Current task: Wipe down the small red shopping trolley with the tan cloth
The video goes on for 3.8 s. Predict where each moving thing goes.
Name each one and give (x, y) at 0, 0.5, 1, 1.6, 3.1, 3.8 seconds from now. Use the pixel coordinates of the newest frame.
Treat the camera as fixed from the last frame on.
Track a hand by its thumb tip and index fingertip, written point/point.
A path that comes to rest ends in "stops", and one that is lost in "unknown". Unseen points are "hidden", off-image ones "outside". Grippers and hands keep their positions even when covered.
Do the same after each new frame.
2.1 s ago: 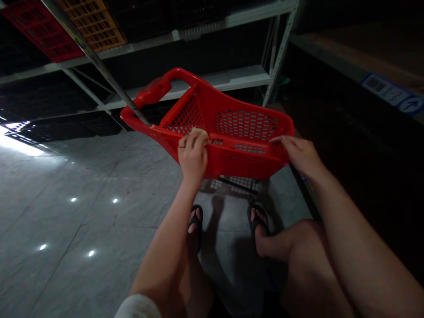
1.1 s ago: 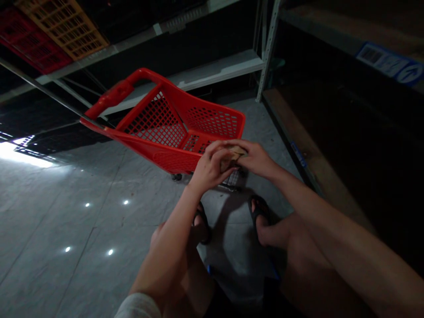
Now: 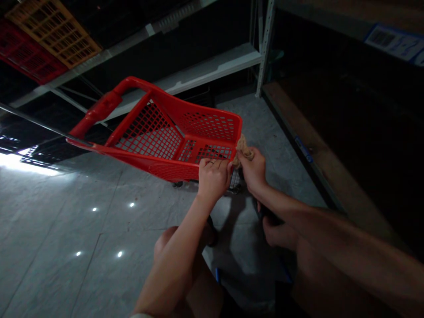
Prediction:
small red shopping trolley: (169, 140) (166, 140) (168, 142) (167, 144) (159, 153) (167, 151)
tan cloth: (242, 150) (263, 141) (232, 170) (219, 162) (195, 163) (254, 116)
left hand: (231, 165)/(228, 169) (187, 151)/(188, 152) (200, 150)/(195, 155) (187, 153)/(191, 144) (181, 159)/(178, 155) (185, 159)/(181, 155)
right hand: (237, 153)/(241, 154) (256, 145)/(261, 140) (234, 175)/(229, 168) (219, 169)/(215, 162) (200, 166)/(190, 162) (251, 124)/(257, 117)

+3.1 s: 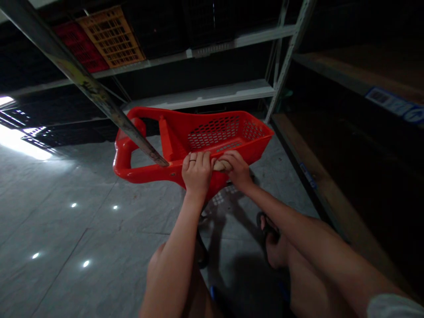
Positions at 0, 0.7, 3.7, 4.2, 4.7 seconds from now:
tan cloth: (221, 164) (276, 135) (230, 170) (226, 172) (222, 175)
right hand: (225, 168)/(218, 163) (272, 141)/(278, 136) (223, 172)/(226, 168) unknown

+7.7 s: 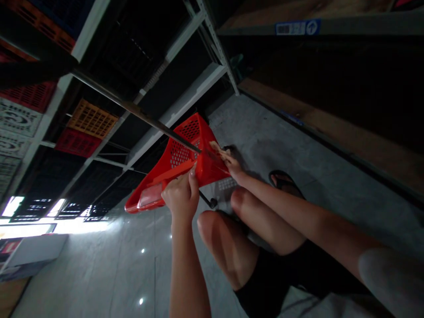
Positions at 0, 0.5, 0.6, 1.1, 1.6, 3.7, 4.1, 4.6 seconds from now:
small red shopping trolley: (185, 159) (180, 167) (181, 174) (185, 168) (202, 161) (205, 148) (196, 162) (195, 167)
tan cloth: (219, 150) (212, 129) (222, 150) (206, 146) (218, 143) hidden (208, 144) (227, 167)
left hand: (191, 172)/(193, 179) (210, 157)/(213, 155) (178, 167)/(189, 156) (158, 180)/(165, 176) (189, 167)/(190, 162) (214, 149)/(218, 157) (204, 154)/(195, 140) (241, 175)/(224, 154)
right hand: (221, 156)/(215, 152) (222, 147)/(209, 144) (229, 161)/(213, 158) (219, 142)/(208, 149) (212, 157)/(200, 151) unknown

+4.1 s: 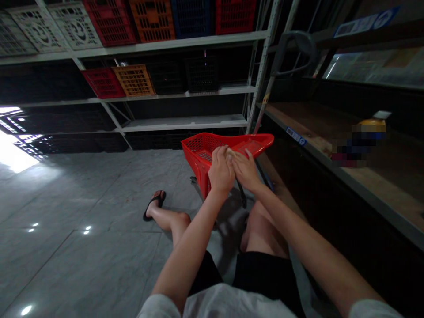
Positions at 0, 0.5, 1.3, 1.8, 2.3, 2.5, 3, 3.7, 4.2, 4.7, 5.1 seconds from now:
small red shopping trolley: (215, 159) (213, 161) (217, 170) (220, 176) (208, 171) (207, 169) (210, 168) (213, 169) (212, 166) stops
tan cloth: (231, 154) (232, 173) (265, 183) (214, 188) (249, 179) (252, 177) (197, 176) (194, 183) (228, 172) (239, 161) (204, 173)
left hand: (229, 156)/(226, 147) (238, 182)/(235, 165) (269, 188)/(258, 181) (207, 185)/(209, 184) (240, 180)/(235, 172) (245, 181)/(245, 170) (213, 182)/(210, 169) (203, 189)/(197, 179) (227, 183)/(229, 179) (235, 173)/(236, 164) (199, 173)/(201, 172)
right hand: (234, 159)/(225, 154) (239, 158)/(226, 156) (255, 154)/(239, 158) (248, 177)/(247, 182) (242, 162)/(247, 169) (243, 158)/(249, 166) (231, 171)/(236, 176) (231, 170)/(237, 173) (233, 165)/(237, 167) unknown

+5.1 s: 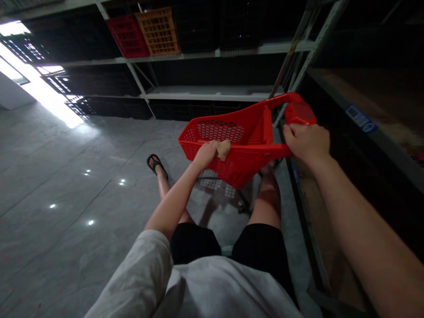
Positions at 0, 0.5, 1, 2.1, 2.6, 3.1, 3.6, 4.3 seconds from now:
small red shopping trolley: (237, 141) (231, 138) (224, 147) (243, 129) (243, 137) (247, 136) (249, 137) (243, 139)
tan cloth: (223, 149) (191, 155) (269, 156) (229, 167) (203, 174) (232, 181) (265, 169) (246, 164)
left hand: (218, 149)/(220, 148) (185, 154)/(191, 154) (257, 156)/(254, 153) (218, 168)/(220, 163) (197, 165)/(202, 161) (233, 179)/(237, 175) (255, 160)/(256, 158) (237, 167)/(237, 173)
right hand: (286, 127)/(288, 133) (281, 118)/(284, 122) (286, 124)/(287, 128) (230, 151)/(229, 157) (242, 158)/(241, 163) (235, 180)/(236, 168) (268, 173)/(275, 166) (242, 176)/(241, 165)

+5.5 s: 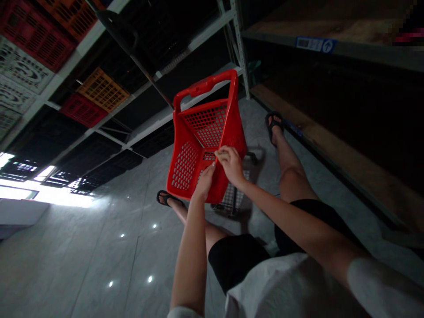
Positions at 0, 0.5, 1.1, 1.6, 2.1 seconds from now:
small red shopping trolley: hidden (208, 143) (208, 147) (207, 149) (206, 153)
tan cloth: (221, 155) (221, 193) (225, 187) (238, 141) (241, 123)
right hand: (222, 160)/(219, 153) (220, 196)/(218, 192) (227, 192)/(223, 185) (237, 145)/(238, 138) (236, 127)/(243, 116)

